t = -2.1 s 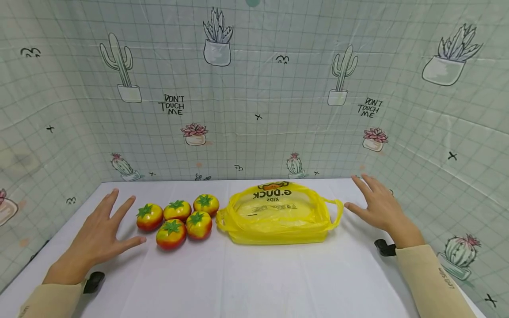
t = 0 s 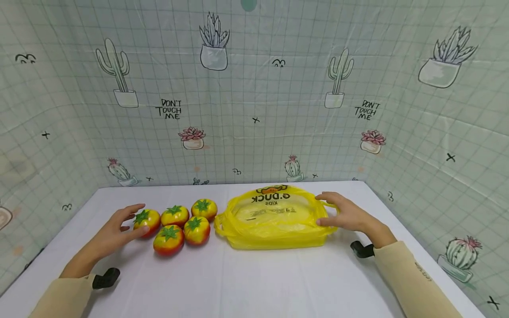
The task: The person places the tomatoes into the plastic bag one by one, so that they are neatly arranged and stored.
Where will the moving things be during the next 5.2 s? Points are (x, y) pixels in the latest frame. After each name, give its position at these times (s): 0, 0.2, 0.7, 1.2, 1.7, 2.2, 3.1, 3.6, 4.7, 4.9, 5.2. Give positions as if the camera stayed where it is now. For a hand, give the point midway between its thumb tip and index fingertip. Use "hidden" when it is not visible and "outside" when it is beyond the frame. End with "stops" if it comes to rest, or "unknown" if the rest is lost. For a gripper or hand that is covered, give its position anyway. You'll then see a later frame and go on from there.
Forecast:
red and yellow tomato: (147, 223) (147, 223) (148, 223) (148, 223) (148, 223) (148, 223) (146, 219) (146, 215) (160, 214) (163, 214) (170, 215)
left hand: (151, 215) (152, 217) (155, 218) (156, 219) (155, 219) (155, 219) (154, 216) (154, 211) (168, 210) (171, 210) (178, 211)

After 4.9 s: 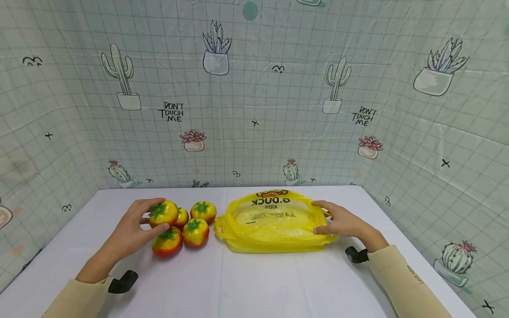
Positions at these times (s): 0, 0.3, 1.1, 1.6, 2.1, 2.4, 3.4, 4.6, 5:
red and yellow tomato: (164, 215) (171, 216) (208, 215) (227, 220) (244, 213) (258, 210) (287, 204) (297, 211) (297, 211)
left hand: (171, 211) (178, 211) (215, 213) (234, 217) (251, 211) (265, 209) (294, 203) (303, 210) (303, 209)

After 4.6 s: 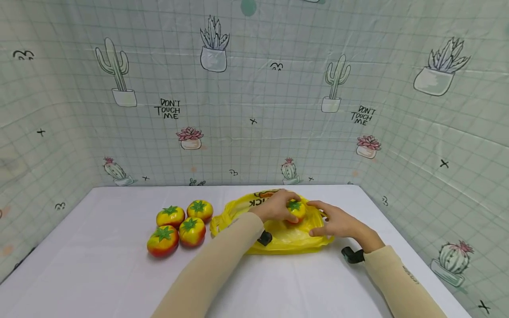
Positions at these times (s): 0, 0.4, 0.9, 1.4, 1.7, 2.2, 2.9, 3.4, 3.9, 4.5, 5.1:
left hand: (301, 209) (301, 209) (295, 204) (290, 212) (282, 226) (254, 237) (215, 240) (194, 234) (184, 232) (176, 235) (174, 236)

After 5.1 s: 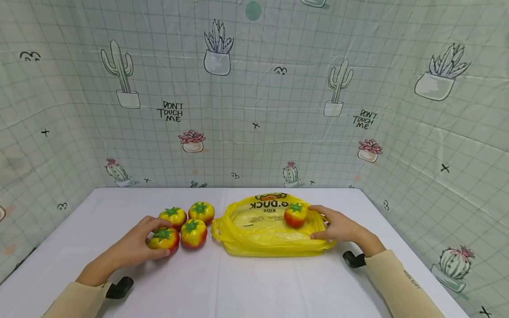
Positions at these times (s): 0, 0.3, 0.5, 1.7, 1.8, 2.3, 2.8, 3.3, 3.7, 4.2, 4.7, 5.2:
red and yellow tomato: (164, 241) (164, 241) (164, 242) (166, 239) (167, 239) (172, 239) (181, 242) (195, 240) (215, 236) (238, 229) (253, 218) (264, 208)
left hand: (176, 237) (177, 238) (177, 237) (179, 236) (180, 236) (186, 237) (194, 241) (208, 240) (226, 235) (248, 228) (263, 217) (272, 209)

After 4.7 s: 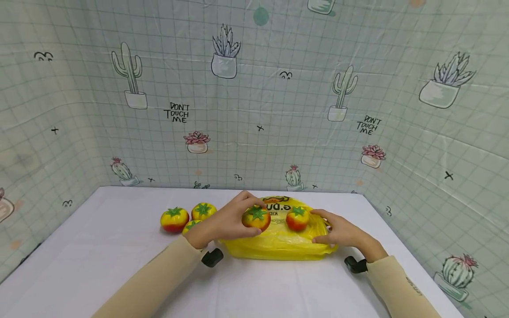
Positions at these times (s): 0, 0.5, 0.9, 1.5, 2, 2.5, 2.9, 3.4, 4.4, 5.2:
red and yellow tomato: (256, 220) (267, 211) (271, 206) (274, 209) (275, 213) stops
left hand: (266, 219) (275, 211) (278, 206) (281, 209) (283, 213) (283, 214) (283, 214) (282, 212) (272, 214) (250, 222)

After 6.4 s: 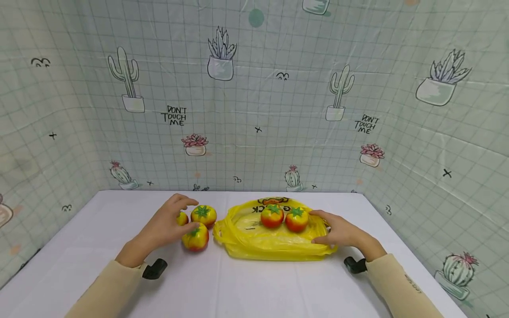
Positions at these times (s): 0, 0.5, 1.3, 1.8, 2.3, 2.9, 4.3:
red and yellow tomato: (177, 221) (177, 221) (175, 222) (174, 222) (174, 222) (174, 222) (185, 208)
left hand: (202, 214) (192, 212) (186, 215) (183, 216) unknown

